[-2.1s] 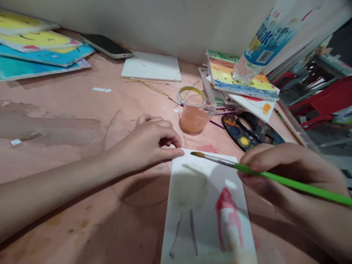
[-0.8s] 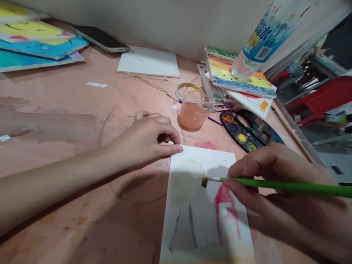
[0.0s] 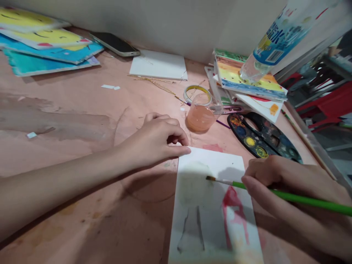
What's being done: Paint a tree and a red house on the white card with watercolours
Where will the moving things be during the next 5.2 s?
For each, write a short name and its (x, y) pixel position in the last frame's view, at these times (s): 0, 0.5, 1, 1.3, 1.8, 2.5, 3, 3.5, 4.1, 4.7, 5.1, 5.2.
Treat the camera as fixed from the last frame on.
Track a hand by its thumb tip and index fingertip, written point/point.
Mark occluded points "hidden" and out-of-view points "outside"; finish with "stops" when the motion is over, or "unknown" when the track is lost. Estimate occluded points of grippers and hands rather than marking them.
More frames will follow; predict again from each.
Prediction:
green-handled paintbrush: (281, 195) (270, 226) (284, 199) (282, 204) (271, 136) (259, 59) (266, 54) (278, 50) (336, 21) (306, 38) (330, 28) (313, 38)
left hand: (190, 151)/(184, 150) (191, 150)/(185, 150) (191, 150)/(184, 150) (191, 150)/(184, 150) (191, 151)/(183, 149) (191, 150)/(184, 149) (189, 150)/(184, 149) (189, 150)/(183, 149) (187, 148)/(196, 119) (187, 147)/(202, 111) stops
right hand: (243, 174)/(262, 204) (214, 207)/(234, 228) (225, 179)/(249, 207) (229, 177)/(254, 204) unknown

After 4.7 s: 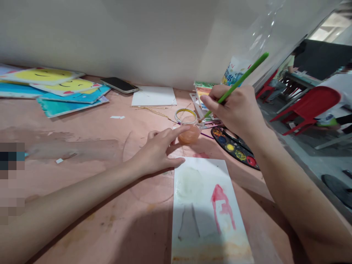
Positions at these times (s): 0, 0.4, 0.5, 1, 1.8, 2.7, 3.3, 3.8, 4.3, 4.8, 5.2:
green-handled paintbrush: (231, 90) (238, 87) (235, 90) (285, 66) (255, 115) (311, 199) (293, 209) (288, 217) (286, 217) (286, 222) (286, 228)
white card with tree and red house painting: (206, 208) (206, 208) (205, 208) (204, 207) (203, 201) (203, 206) (203, 208) (205, 206) stops
left hand: (182, 158)/(190, 129) (184, 158)/(189, 128) (183, 158)/(189, 128) (182, 157)/(188, 128) (182, 153)/(183, 125) (187, 157)/(177, 157) (186, 156)/(176, 157) (190, 156)/(178, 156) (192, 155)/(179, 157) (192, 155)/(179, 156) (188, 156)/(180, 156)
right hand: (202, 97)/(220, 107) (203, 94)/(220, 107) (201, 95)/(217, 107) (240, 53)/(245, 93) (231, 115)/(237, 124) (273, 186)/(293, 193) (243, 203)/(245, 210) (241, 210)/(244, 219) (242, 208)/(244, 217) (241, 214)/(247, 227) (249, 219)/(247, 225)

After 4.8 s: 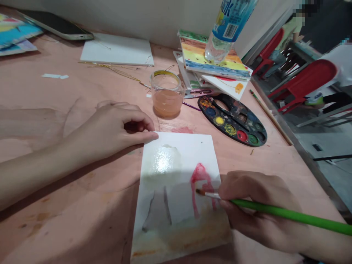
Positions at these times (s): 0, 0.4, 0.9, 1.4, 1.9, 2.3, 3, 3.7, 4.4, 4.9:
green-handled paintbrush: (275, 210) (274, 217) (273, 219) (274, 240) (273, 234) (275, 240) (281, 234) (293, 237) (294, 232) (286, 231)
right hand: (221, 200)/(226, 215) (230, 204)/(226, 216) (232, 206)/(228, 219) (229, 219)/(227, 232) (231, 220)/(232, 233) (235, 223)/(233, 237) (235, 215)/(240, 229) (243, 220)/(248, 232) (243, 212)/(250, 228) (236, 206)/(237, 222)

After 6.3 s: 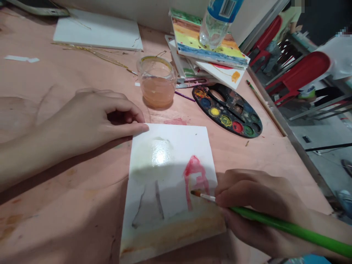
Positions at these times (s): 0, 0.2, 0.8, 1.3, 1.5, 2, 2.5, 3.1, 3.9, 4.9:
green-handled paintbrush: (272, 222) (272, 222) (269, 205) (268, 198) (269, 201) (274, 185) (290, 144) (285, 130) (243, 149) (257, 149)
left hand: (149, 123)/(140, 124) (150, 123)/(141, 124) (150, 123)/(140, 126) (149, 122)/(140, 125) (150, 123)/(141, 125) (151, 119)/(140, 125) (153, 119)/(138, 123) (151, 119)/(138, 125) (174, 147)/(177, 155) (175, 156)/(176, 169)
right hand: (227, 208)/(232, 224) (226, 209)/(228, 224) (221, 186)/(214, 198) (223, 183)/(222, 195) (221, 182)/(218, 194) (239, 172)/(243, 182) (235, 138)/(241, 146) (236, 136)/(245, 146) (219, 150)/(227, 160) (231, 151)/(241, 166)

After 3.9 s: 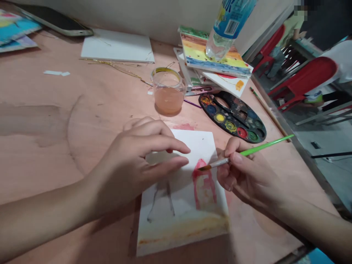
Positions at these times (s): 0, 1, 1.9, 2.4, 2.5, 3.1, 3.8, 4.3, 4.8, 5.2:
green-handled paintbrush: (247, 153) (260, 153) (272, 186) (272, 189) (273, 190) (280, 187) (278, 187) (283, 210) (324, 110) (275, 22)
white card with tree and red house painting: (181, 189) (181, 189) (181, 189) (183, 181) (182, 182) (184, 182) (185, 182) (184, 184) (184, 182) (185, 178)
left hand: (186, 149)/(188, 157) (186, 158)/(186, 169) (151, 120)/(148, 123) (156, 125)/(157, 127) (156, 125)/(156, 127) (156, 125)/(150, 127) (158, 123)/(149, 128) (157, 125)/(147, 130) (155, 125)/(145, 131) (153, 126)/(143, 131)
right hand: (226, 153)/(233, 162) (237, 154)/(245, 167) (228, 182)/(235, 187) (225, 184)/(232, 188) (226, 184)/(232, 188) (230, 179)/(237, 187) (228, 181)/(236, 189) (239, 201)/(255, 213) (235, 126)/(243, 123) (214, 61)/(216, 74)

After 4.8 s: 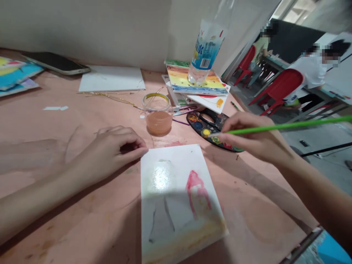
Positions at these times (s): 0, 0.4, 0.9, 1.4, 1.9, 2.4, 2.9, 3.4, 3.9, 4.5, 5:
green-handled paintbrush: (278, 127) (235, 64) (217, 85) (219, 82) (221, 78) (217, 81) (220, 80) (221, 77) (216, 77) (266, 143) (261, 161)
right hand: (218, 142)/(225, 139) (195, 90)/(199, 99) (189, 106)/(195, 109) (198, 105)/(203, 110) (197, 103)/(202, 108) (197, 104)/(202, 109) (197, 104)/(201, 110) (198, 104)/(202, 109) (197, 106)/(203, 111) (217, 140)/(228, 144) (209, 179)/(219, 182)

